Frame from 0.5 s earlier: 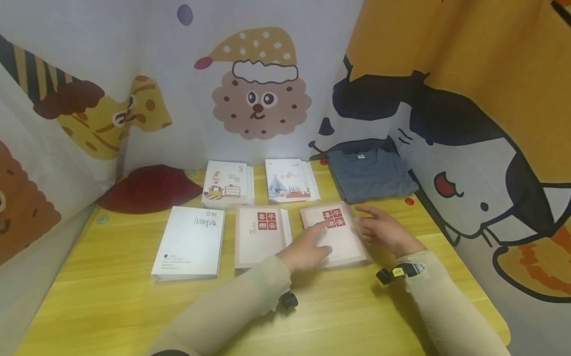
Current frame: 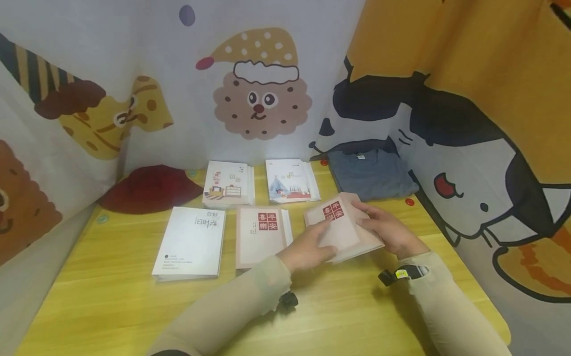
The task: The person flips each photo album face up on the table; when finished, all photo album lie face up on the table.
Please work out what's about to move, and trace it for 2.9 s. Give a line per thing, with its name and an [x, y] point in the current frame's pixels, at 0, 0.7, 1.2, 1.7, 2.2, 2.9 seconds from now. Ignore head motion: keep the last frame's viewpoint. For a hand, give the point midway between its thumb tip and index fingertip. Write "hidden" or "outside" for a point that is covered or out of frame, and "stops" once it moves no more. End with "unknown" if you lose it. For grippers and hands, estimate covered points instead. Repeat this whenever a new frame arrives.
pink photo album with red characters: [344, 227] [341, 220] [339, 235] [336, 234] [334, 233] [326, 231]
left hand: [335, 232] [338, 218] [330, 224] [320, 231] [313, 232] [306, 232]
right hand: [357, 212] [350, 202] [335, 222] [346, 224] [344, 227] [339, 225]

